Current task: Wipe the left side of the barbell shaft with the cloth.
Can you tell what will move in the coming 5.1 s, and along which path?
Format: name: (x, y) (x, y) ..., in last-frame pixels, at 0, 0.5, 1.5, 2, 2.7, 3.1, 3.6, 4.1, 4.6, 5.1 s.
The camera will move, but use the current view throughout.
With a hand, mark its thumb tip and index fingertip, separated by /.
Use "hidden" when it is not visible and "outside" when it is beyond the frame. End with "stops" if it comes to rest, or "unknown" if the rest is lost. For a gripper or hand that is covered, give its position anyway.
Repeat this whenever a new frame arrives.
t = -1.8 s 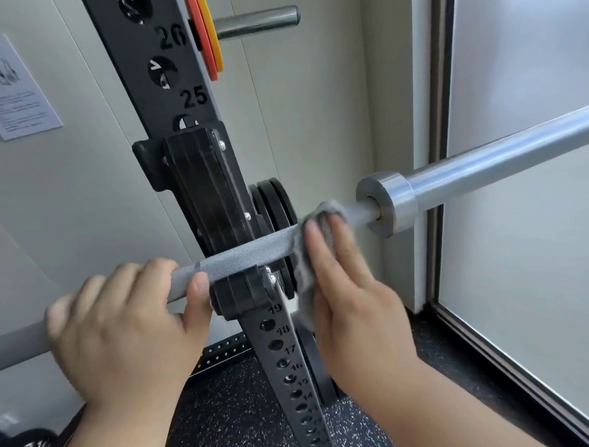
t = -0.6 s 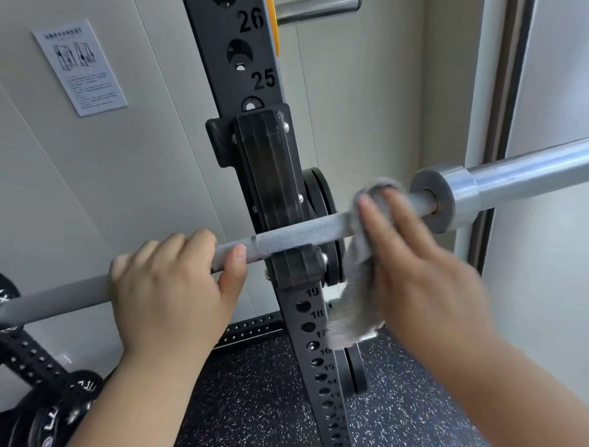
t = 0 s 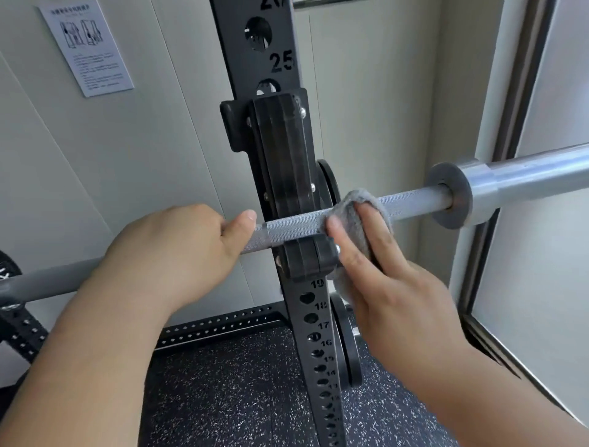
gray cleaning cloth: (354, 230) (400, 255) (468, 237) (526, 223) (550, 225) (506, 236) (535, 202) (480, 218) (545, 223) outside
left hand: (249, 201)/(208, 254) (258, 240)/(230, 243) (416, 223)/(384, 215) (510, 225)/(439, 159) (487, 167)/(426, 161) (467, 225)/(419, 156) (472, 227)/(440, 166) (452, 215)/(435, 161) (500, 190)/(453, 162) (511, 207)/(466, 158)
right hand: (362, 274)/(333, 221) (416, 249)/(413, 189) (481, 248)/(481, 174) (522, 226)/(512, 164) (562, 214)/(538, 152) (511, 216)/(474, 161) (535, 214)/(524, 150) (501, 240)/(476, 171) (562, 213)/(569, 143) outside

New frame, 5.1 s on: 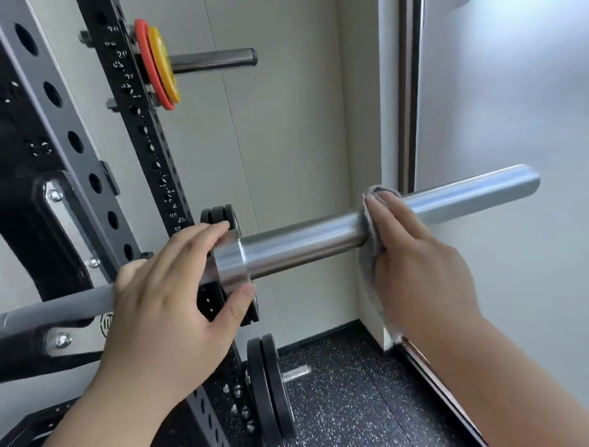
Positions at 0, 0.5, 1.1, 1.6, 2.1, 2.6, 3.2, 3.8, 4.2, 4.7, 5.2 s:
gray cleaning cloth: (371, 249) (409, 216) (359, 226) (427, 204) (487, 191) (451, 196) (336, 227) (267, 255) (236, 271) (163, 302) outside
left hand: (252, 279)/(228, 230) (284, 247)/(274, 234) (329, 216)/(313, 225) (361, 234)/(337, 227) (371, 223)/(338, 233) (374, 245)/(346, 200) (285, 309)/(258, 258) (197, 240)/(213, 228) (205, 279)/(206, 235) (32, 341)/(23, 294) outside
right hand: (380, 241)/(374, 194) (411, 225)/(405, 186) (368, 243)/(355, 208) (425, 226)/(417, 187) (475, 214)/(469, 173) (447, 217)/(435, 182) (326, 272)/(311, 211) (283, 324)/(263, 248) (251, 324)/(229, 248) (185, 355)/(159, 276) outside

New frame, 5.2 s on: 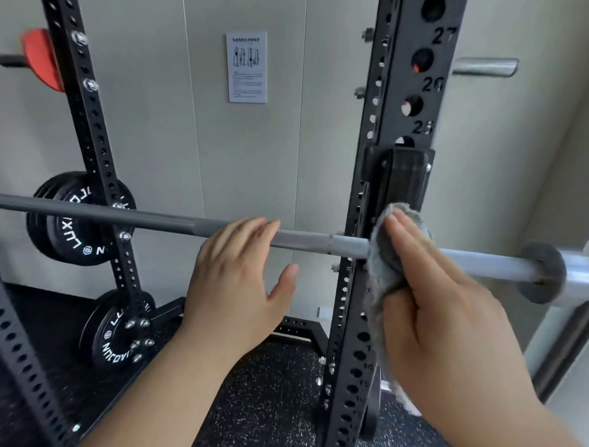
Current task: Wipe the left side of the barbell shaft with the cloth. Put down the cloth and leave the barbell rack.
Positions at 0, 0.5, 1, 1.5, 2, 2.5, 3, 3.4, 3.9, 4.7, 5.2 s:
gray cleaning cloth: (385, 277) (261, 244) (104, 281) (142, 246) (171, 261) (2, 276) outside outside outside hidden hidden
left hand: (290, 264)/(273, 225) (145, 260)/(142, 222) (93, 273)/(105, 238) (82, 260)/(95, 228) (66, 237)/(68, 194) outside/(11, 201) outside outside outside unknown
right hand: (405, 288)/(384, 218) (260, 275)/(264, 223) (107, 272)/(114, 230) (147, 253)/(149, 209) (176, 263)/(178, 228) (25, 250)/(29, 204) outside/(13, 244) outside outside unknown

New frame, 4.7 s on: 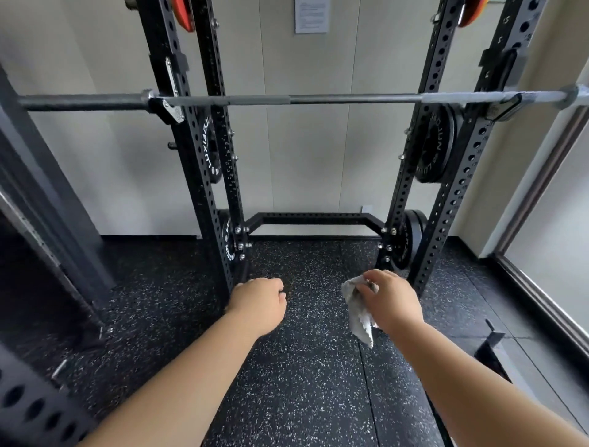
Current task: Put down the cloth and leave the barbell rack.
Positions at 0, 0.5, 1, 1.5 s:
gray cleaning cloth: (359, 307) (313, 388) outside outside
left hand: (281, 289)/(280, 289) (206, 390)/(207, 386) outside outside
right hand: (361, 279)/(359, 277) (324, 364)/(314, 361) outside outside

